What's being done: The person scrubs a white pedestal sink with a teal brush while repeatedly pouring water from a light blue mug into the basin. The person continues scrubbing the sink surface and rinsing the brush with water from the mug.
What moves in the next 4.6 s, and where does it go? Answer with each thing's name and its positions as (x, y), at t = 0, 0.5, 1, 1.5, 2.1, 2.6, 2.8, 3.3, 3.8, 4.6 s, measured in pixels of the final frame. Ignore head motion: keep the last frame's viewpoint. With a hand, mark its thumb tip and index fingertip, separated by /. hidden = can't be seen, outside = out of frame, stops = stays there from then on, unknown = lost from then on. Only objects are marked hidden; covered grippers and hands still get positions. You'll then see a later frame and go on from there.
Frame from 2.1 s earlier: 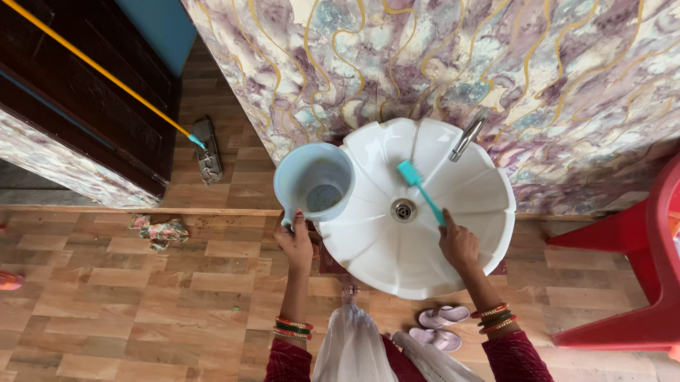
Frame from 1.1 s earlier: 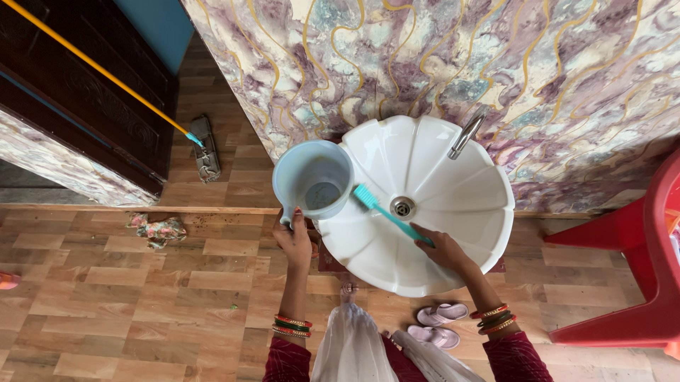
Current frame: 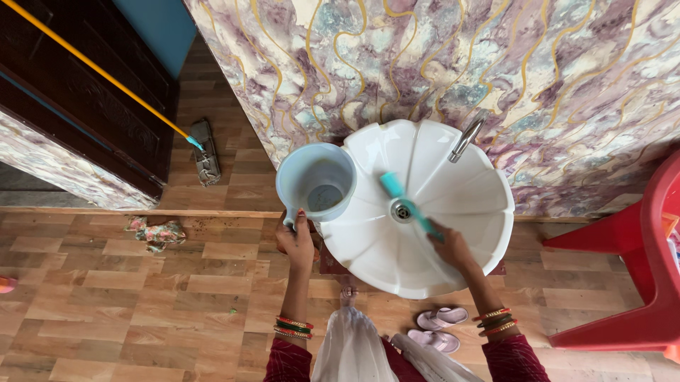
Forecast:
teal scrub brush: (410, 207) (438, 192) (413, 204) (442, 189) (439, 193) (424, 204) (441, 196) (437, 206) (414, 222) (451, 217)
right hand: (427, 234)/(428, 215) (447, 224)/(454, 210) (433, 228)/(434, 214) (452, 223)/(458, 208) (449, 226)/(454, 209) (445, 230)/(446, 215) (454, 231)/(458, 212) (460, 237)/(461, 219) (442, 247)/(437, 232) (478, 248)/(476, 230)

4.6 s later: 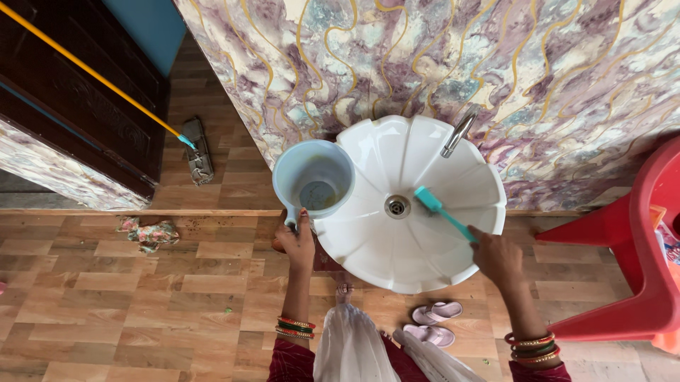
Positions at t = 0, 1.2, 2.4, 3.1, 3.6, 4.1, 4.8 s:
teal scrub brush: (445, 214) (437, 201) (440, 187) (429, 190) (408, 199) (396, 207) (397, 208)
right hand: (472, 245)/(470, 226) (455, 236)/(459, 217) (448, 224)/(454, 206) (442, 226)/(447, 207) (435, 228)/(432, 209) (418, 234)/(414, 214) (420, 234)/(414, 213)

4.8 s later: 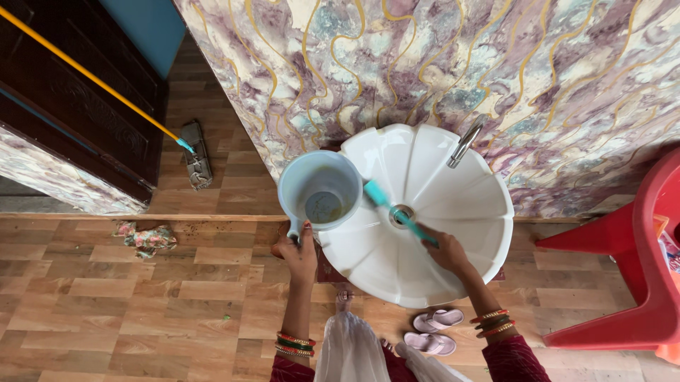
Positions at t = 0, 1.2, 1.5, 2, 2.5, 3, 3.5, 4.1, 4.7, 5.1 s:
teal scrub brush: (401, 215) (390, 227) (434, 194) (435, 195) (409, 213) (397, 231) (401, 237) (413, 257) (411, 255) (449, 201)
left hand: (309, 221)/(308, 235) (305, 222)/(305, 227) (308, 222)/(312, 230) (307, 220)/(306, 219) (306, 220)/(307, 220) (305, 219)/(303, 214) stops
right hand: (424, 242)/(418, 221) (416, 251)/(409, 232) (441, 232)/(448, 212) (444, 231)/(450, 211) (430, 242)/(428, 223) (425, 257)/(418, 236) (431, 263)/(424, 244) (455, 277)/(442, 258) (450, 277)/(435, 257) (463, 239)/(466, 218)

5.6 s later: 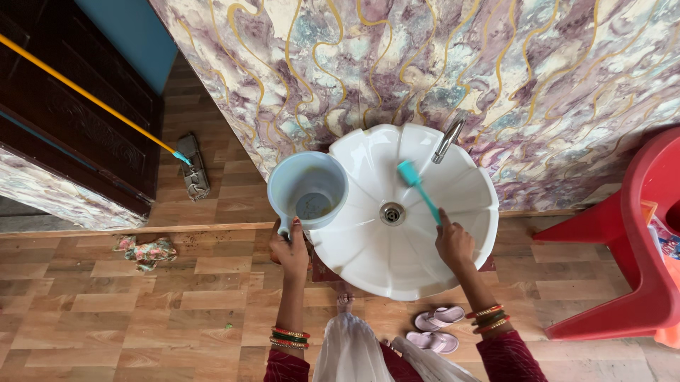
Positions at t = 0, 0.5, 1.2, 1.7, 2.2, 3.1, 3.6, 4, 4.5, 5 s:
teal scrub brush: (423, 194) (406, 203) (425, 192) (411, 198) (392, 215) (416, 195) (425, 192) (382, 227) (381, 219) (403, 204)
right hand: (440, 228)/(441, 210) (431, 233)/(429, 213) (435, 229)/(440, 209) (432, 231)/(431, 212) (419, 241)/(414, 222) (428, 228)/(431, 208) (432, 227)/(439, 207) (412, 249)/(403, 228) (412, 243)/(405, 226) (423, 233)/(422, 215)

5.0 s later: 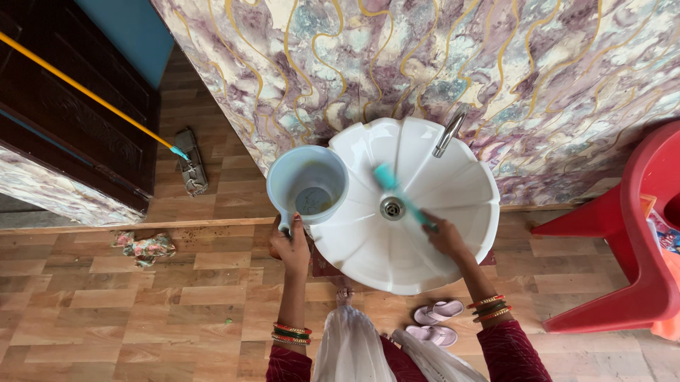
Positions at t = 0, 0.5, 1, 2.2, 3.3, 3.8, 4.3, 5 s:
teal scrub brush: (404, 198) (417, 192) (409, 200) (404, 225) (410, 244) (395, 235) (404, 203) (385, 213)
right hand: (423, 228)/(423, 209) (434, 221)/(437, 204) (431, 223)/(431, 207) (431, 239)/(427, 230) (446, 256)/(438, 243) (425, 253)/(418, 238) (421, 229)/(422, 212) (409, 231)/(406, 216)

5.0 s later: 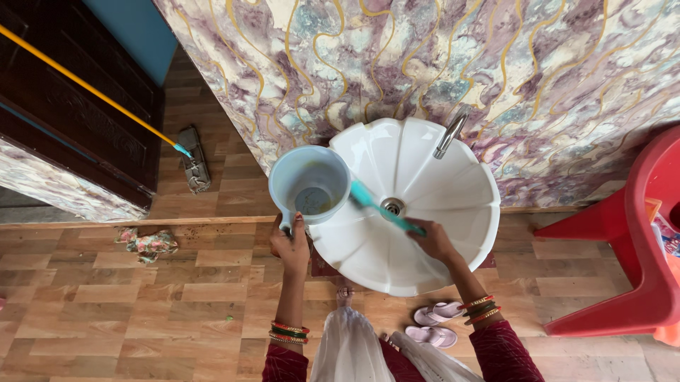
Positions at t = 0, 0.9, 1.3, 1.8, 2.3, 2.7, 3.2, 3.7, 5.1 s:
light blue mug: (309, 187) (308, 186) (308, 186) (310, 186) (310, 186) (307, 187) (308, 186) (309, 186) (333, 164)
teal scrub brush: (385, 213) (404, 197) (381, 214) (396, 199) (424, 184) (402, 199) (383, 213) (379, 218) (394, 210)
left hand: (299, 214)/(298, 213) (298, 214)/(299, 219) (297, 215)/(297, 216) (299, 215)/(300, 217) (299, 215)/(299, 219) (297, 215)/(298, 216) (297, 215)/(298, 216) (298, 214)/(298, 216) (338, 182)/(323, 176)
right hand: (408, 233)/(406, 217) (421, 222)/(426, 206) (405, 237)/(401, 220) (413, 225)/(414, 208) (431, 214)/(438, 199) (420, 225)/(422, 208) (408, 235)/(405, 218) (403, 239)/(398, 222) (414, 234)/(413, 215)

